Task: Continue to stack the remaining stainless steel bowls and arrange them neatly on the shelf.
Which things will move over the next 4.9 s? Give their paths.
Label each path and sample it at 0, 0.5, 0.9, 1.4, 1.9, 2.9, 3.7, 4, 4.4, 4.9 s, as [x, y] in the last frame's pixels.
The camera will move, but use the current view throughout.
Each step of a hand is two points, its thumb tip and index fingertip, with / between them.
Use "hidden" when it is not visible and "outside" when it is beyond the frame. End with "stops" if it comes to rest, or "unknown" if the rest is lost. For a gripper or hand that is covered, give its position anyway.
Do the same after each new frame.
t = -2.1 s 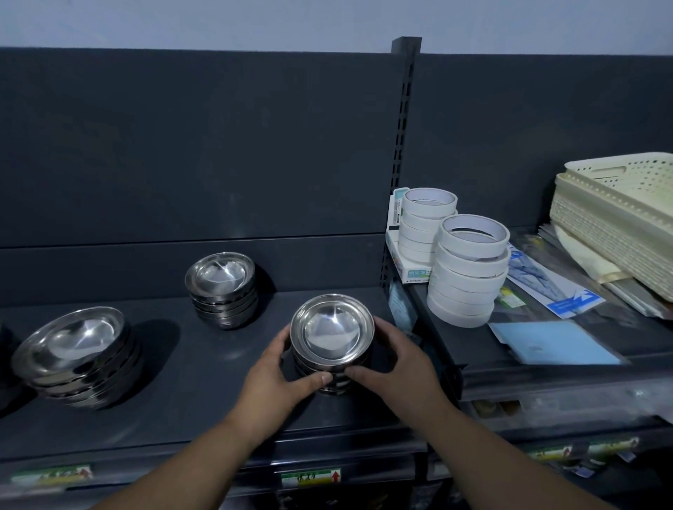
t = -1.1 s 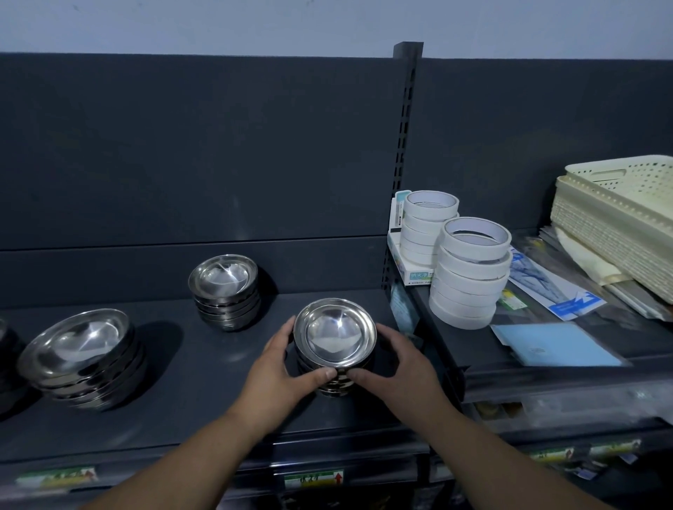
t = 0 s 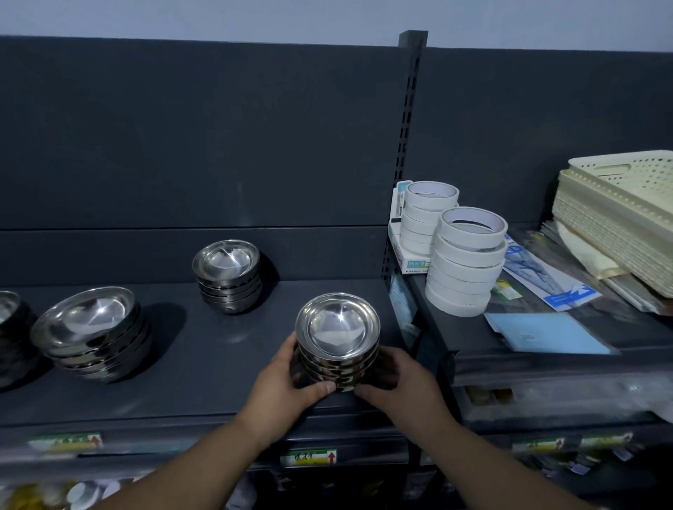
stack of stainless steel bowls: [227, 276] [227, 276] [227, 276] [227, 276] [227, 276] [225, 271] [249, 288] [242, 313] [229, 339] [229, 341]
left hand: [332, 391]/[308, 331] [342, 394]/[315, 329] [345, 389]/[320, 324] [339, 390]/[310, 327] [260, 409]/[225, 359] [211, 269]/[202, 234] [223, 315]/[233, 265] [219, 347]/[222, 273] [211, 382]/[193, 308] [213, 391]/[195, 332]
right hand: [353, 391]/[368, 350] [355, 389]/[372, 340] [361, 386]/[378, 341] [363, 397]/[382, 345] [289, 443]/[299, 387] [219, 299]/[263, 257] [234, 326]/[265, 270] [234, 358]/[267, 292] [229, 398]/[261, 323] [232, 386]/[261, 317]

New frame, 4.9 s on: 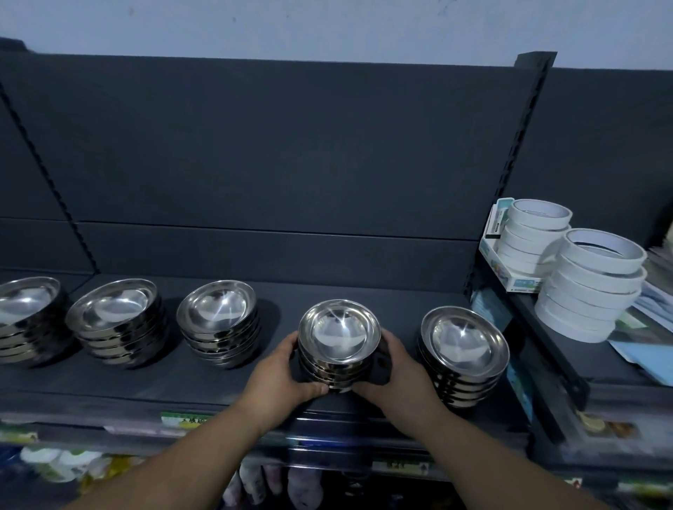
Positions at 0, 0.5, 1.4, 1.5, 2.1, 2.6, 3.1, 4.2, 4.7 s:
left hand: [330, 391]/[306, 331] [333, 388]/[308, 332] [337, 385]/[310, 318] [338, 391]/[310, 320] [337, 382]/[299, 311] [337, 376]/[298, 310] [334, 375]/[305, 303] [334, 394]/[307, 320] [324, 407]/[284, 332]
right hand: [350, 387]/[371, 323] [354, 382]/[377, 324] [351, 377]/[370, 323] [352, 380]/[368, 326] [351, 379]/[369, 323] [350, 379]/[369, 321] [349, 381]/[369, 326] [348, 395]/[365, 338] [349, 404]/[374, 348]

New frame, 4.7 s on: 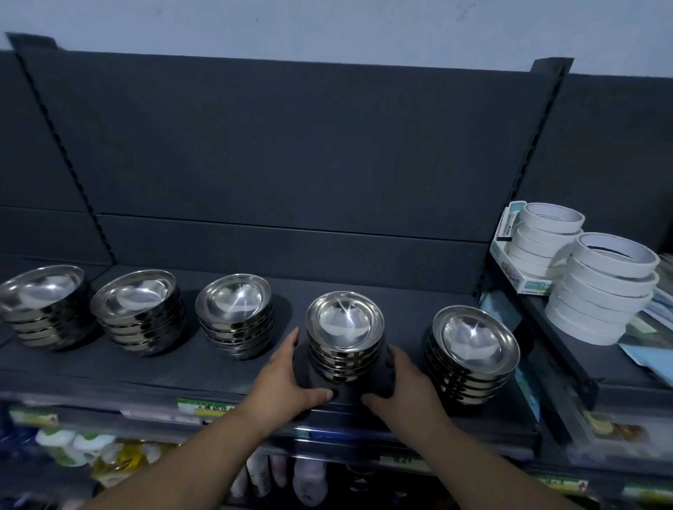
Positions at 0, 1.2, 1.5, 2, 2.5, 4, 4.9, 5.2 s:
left hand: [337, 397]/[298, 324] [226, 355]/[221, 299] [228, 356]/[224, 301] [224, 372]/[220, 312] [219, 370]/[218, 314] [341, 376]/[317, 310] [354, 374]/[321, 331] [353, 373]/[322, 326]
right hand: [361, 396]/[385, 343] [243, 355]/[277, 308] [240, 356]/[273, 310] [238, 368]/[270, 324] [235, 374]/[267, 317] [360, 371]/[385, 318] [442, 394]/[482, 386] [441, 381]/[481, 368]

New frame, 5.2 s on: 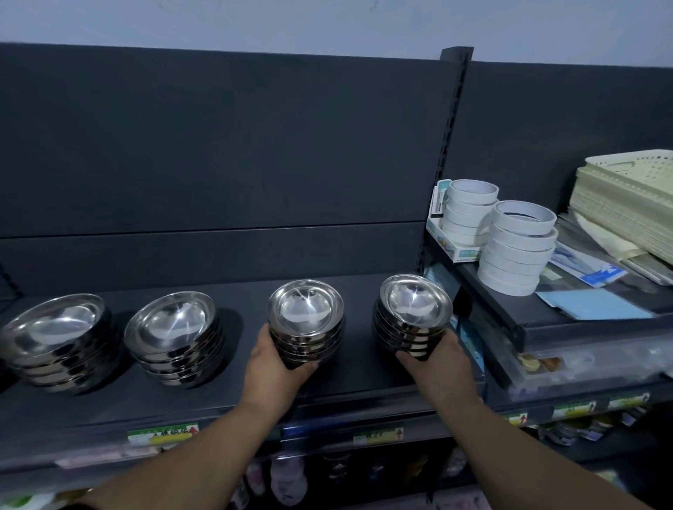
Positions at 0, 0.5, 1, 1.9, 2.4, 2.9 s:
stack of stainless steel bowls: [61, 343] [61, 343] [61, 343] [53, 337] [47, 338] [39, 345]
left hand: [316, 364]/[278, 324] [307, 373]/[281, 350] [134, 400]/[131, 386] outside outside outside
right hand: [399, 354]/[432, 336] [384, 377]/[405, 369] [172, 408]/[197, 386] [22, 389]/[103, 329] [37, 390]/[94, 347] [27, 432]/[87, 387]

